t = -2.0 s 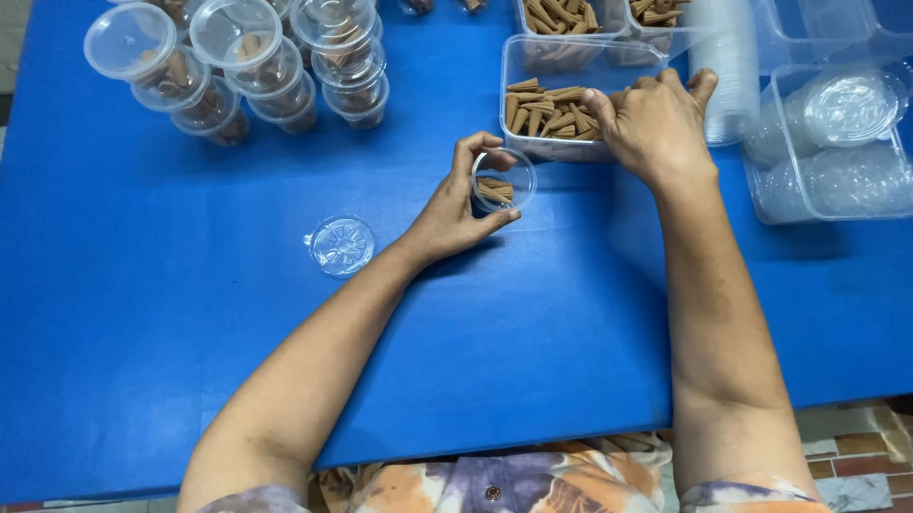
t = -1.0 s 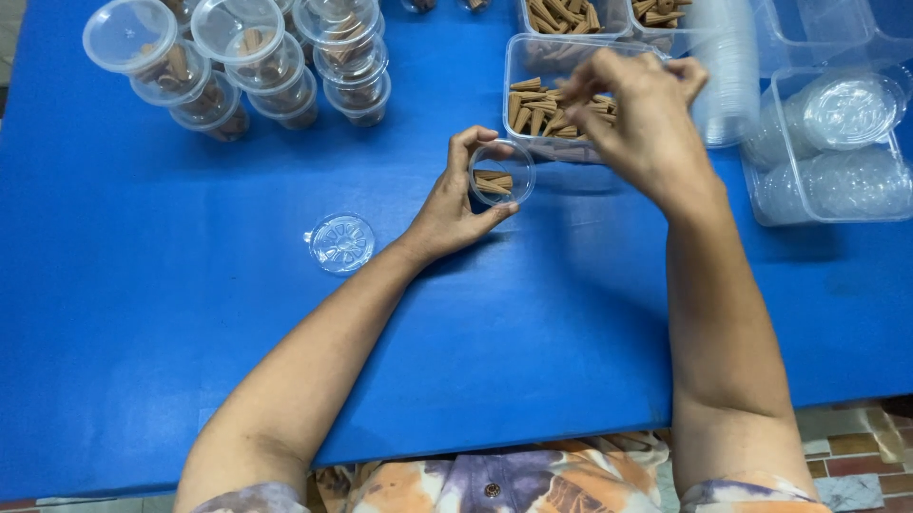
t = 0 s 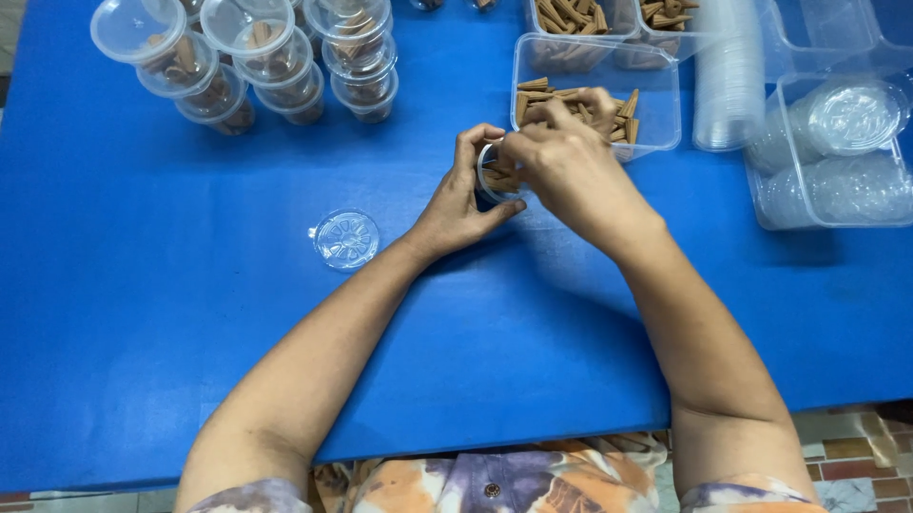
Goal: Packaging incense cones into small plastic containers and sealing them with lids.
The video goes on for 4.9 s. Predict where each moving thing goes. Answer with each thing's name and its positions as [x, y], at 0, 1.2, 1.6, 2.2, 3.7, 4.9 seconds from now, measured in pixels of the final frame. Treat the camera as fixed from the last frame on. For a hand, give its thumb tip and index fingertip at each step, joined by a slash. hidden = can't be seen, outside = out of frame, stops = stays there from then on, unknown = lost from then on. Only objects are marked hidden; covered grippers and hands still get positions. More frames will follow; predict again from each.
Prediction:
small clear plastic cup: [495, 172] [494, 160] [486, 156] [488, 150] [415, 181] [419, 196]
round clear plastic lid: [347, 239] [347, 239] [347, 239] [332, 221] [420, 167] [423, 188]
left hand: [521, 200]/[502, 132] [517, 185]/[479, 124] [518, 183]/[469, 122] [513, 176]/[470, 124] [424, 185]/[392, 148] [393, 171]/[417, 166]
right hand: [520, 164]/[511, 163] [520, 120]/[507, 127] [388, 211]/[385, 211] [344, 249]/[349, 233] [435, 169]/[447, 135] [438, 164]/[432, 161]

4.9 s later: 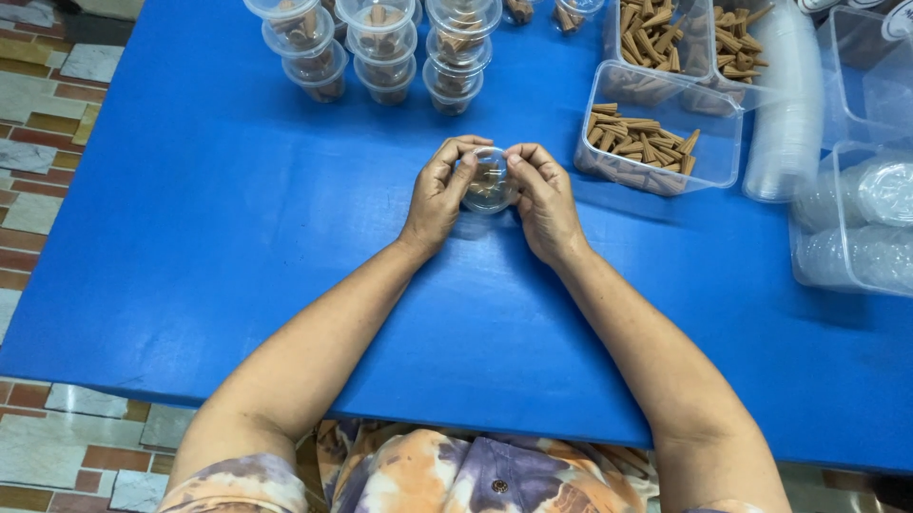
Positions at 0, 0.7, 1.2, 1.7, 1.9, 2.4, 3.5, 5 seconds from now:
small clear plastic cup: [486, 182] [486, 177] [487, 173] [485, 181] [486, 176] [489, 166] [491, 170] [496, 152]
round clear plastic lid: [486, 178] [486, 173] [488, 172] [487, 180] [488, 174] [491, 162] [492, 168] [496, 146]
left hand: [473, 152]/[493, 153] [481, 157]/[469, 142] [477, 152]/[476, 150] [482, 153]/[479, 146] [477, 151]/[477, 151] [475, 152]/[472, 139] [472, 148]/[478, 130] [488, 155]/[474, 106]
right hand: [510, 156]/[502, 154] [514, 154]/[507, 155] [510, 154]/[504, 144] [509, 157]/[502, 156] [512, 158]/[507, 155] [519, 152]/[514, 152] [518, 154]/[515, 155] [478, 175]/[524, 110]

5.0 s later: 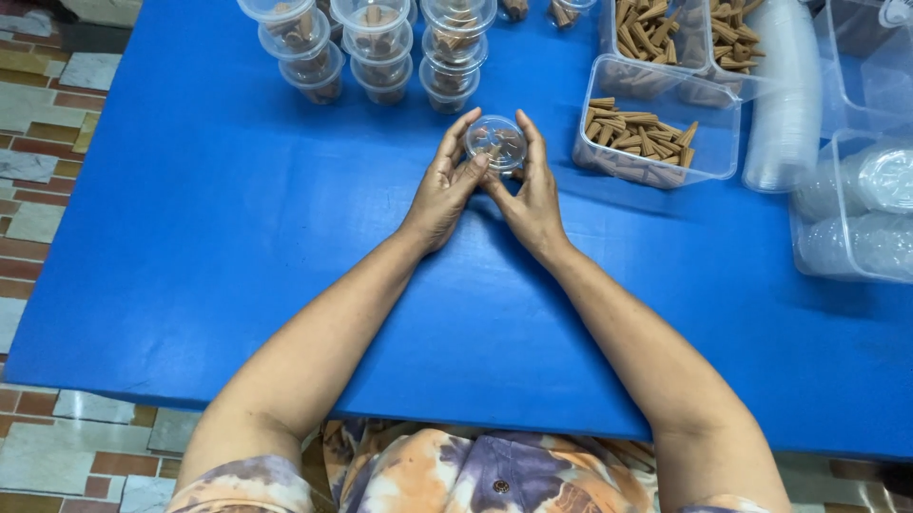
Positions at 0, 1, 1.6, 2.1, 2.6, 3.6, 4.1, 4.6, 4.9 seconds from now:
small clear plastic cup: [494, 150] outside outside outside stops
round clear plastic lid: [494, 144] outside outside outside stops
left hand: [486, 153]/[471, 105] [491, 176]/[485, 140] [489, 169]/[488, 136] [490, 171]/[487, 137] [488, 176]/[497, 163] [570, 193]/[564, 166] [578, 201]/[594, 138] [585, 195]/[591, 144] [587, 195]/[593, 150]
right hand: [477, 174]/[521, 107] outside outside outside [492, 125]/[527, 68] [591, 195]/[588, 183] [668, 167]/[670, 161] outside [885, 167]/outside

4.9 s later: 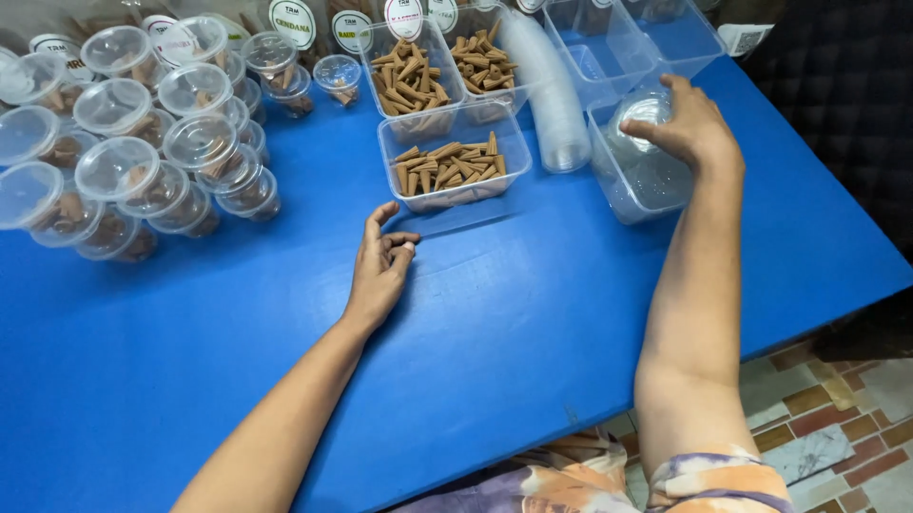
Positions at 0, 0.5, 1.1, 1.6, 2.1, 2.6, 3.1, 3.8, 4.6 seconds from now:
stack of clear plastic lids: [643, 118] [636, 128] [636, 131] [640, 128] [675, 110] [621, 86] [283, 310] [220, 352] [220, 352]
left hand: [409, 245]/[396, 206] [408, 243]/[400, 209] [409, 245]/[402, 212] [408, 245]/[404, 215] [410, 247]/[412, 226] [441, 286]/[450, 265] [438, 294]/[447, 293] [431, 294]/[435, 288] [434, 269]/[443, 249]
right hand: [623, 128]/[665, 76] [634, 120]/[661, 70] [616, 148]/[638, 110] [622, 141]/[647, 103] [656, 109]/[685, 82] [602, 99]/[632, 49] [277, 324]/[269, 286] [264, 297]/[268, 250] [576, 144]/[561, 132]

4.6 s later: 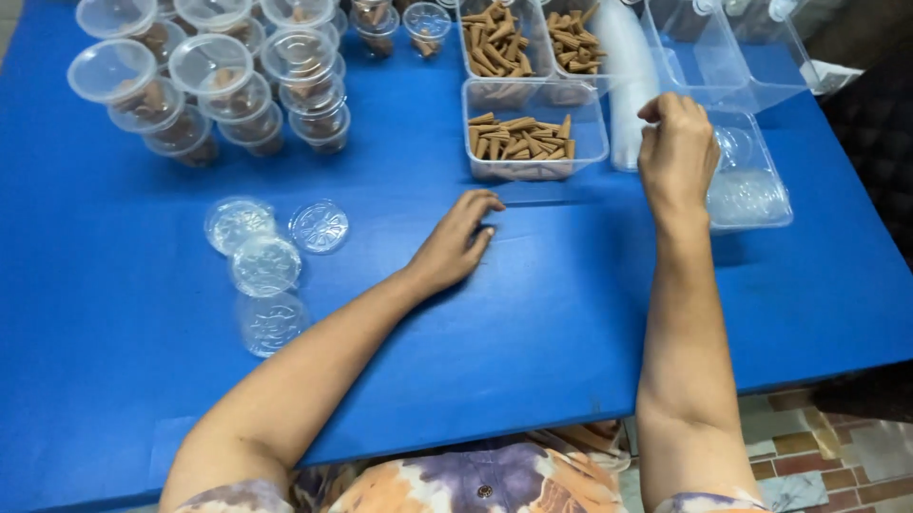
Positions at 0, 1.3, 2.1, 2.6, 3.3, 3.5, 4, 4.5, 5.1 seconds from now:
small clear plastic cup: [631, 151] [649, 127] [446, 176] [450, 175] stops
brown incense cone: hidden hidden hidden [504, 140] [511, 108] [479, 140] [453, 178] stops
left hand: [490, 229]/[504, 210] [496, 226]/[502, 189] [472, 197]/[416, 148] [470, 199]/[428, 145] [474, 202]/[436, 151] [475, 203]/[439, 151] [483, 205]/[446, 153] [480, 204]/[442, 156] [476, 200]/[437, 152]
right hand: [659, 134]/[648, 118] [682, 101]/[672, 86] [523, 100]/[516, 103] [510, 146]/[509, 135] [517, 121]/[512, 103] [488, 135]/[482, 129] [469, 183]/[461, 187] [521, 110]/[508, 110] [535, 128]/[526, 124]

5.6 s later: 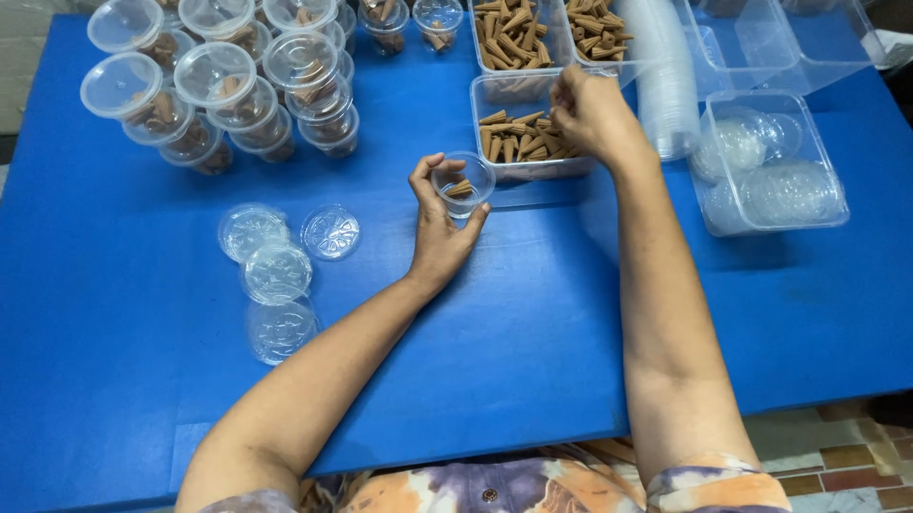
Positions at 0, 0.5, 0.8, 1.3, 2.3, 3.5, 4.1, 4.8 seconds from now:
brown incense cone: [556, 108] [471, 165] [454, 190] [461, 194] [461, 191] [467, 189] [467, 191] hidden
brown incense cone: hidden hidden hidden hidden hidden [535, 135] [472, 179] [473, 196]
left hand: [486, 206]/[443, 158] [484, 205]/[440, 161] [486, 206]/[439, 158] [487, 210]/[449, 161] [489, 209]/[443, 162] [492, 209]/[440, 166] [493, 207]/[444, 162] [499, 210]/[461, 169]
right hand: [563, 112]/[553, 104] [486, 164]/[480, 156] [464, 196]/[458, 192] [475, 204]/[478, 207] [588, 120]/[567, 118] [548, 133]/[546, 128] [485, 182]/[476, 175] [489, 192]/[485, 198]

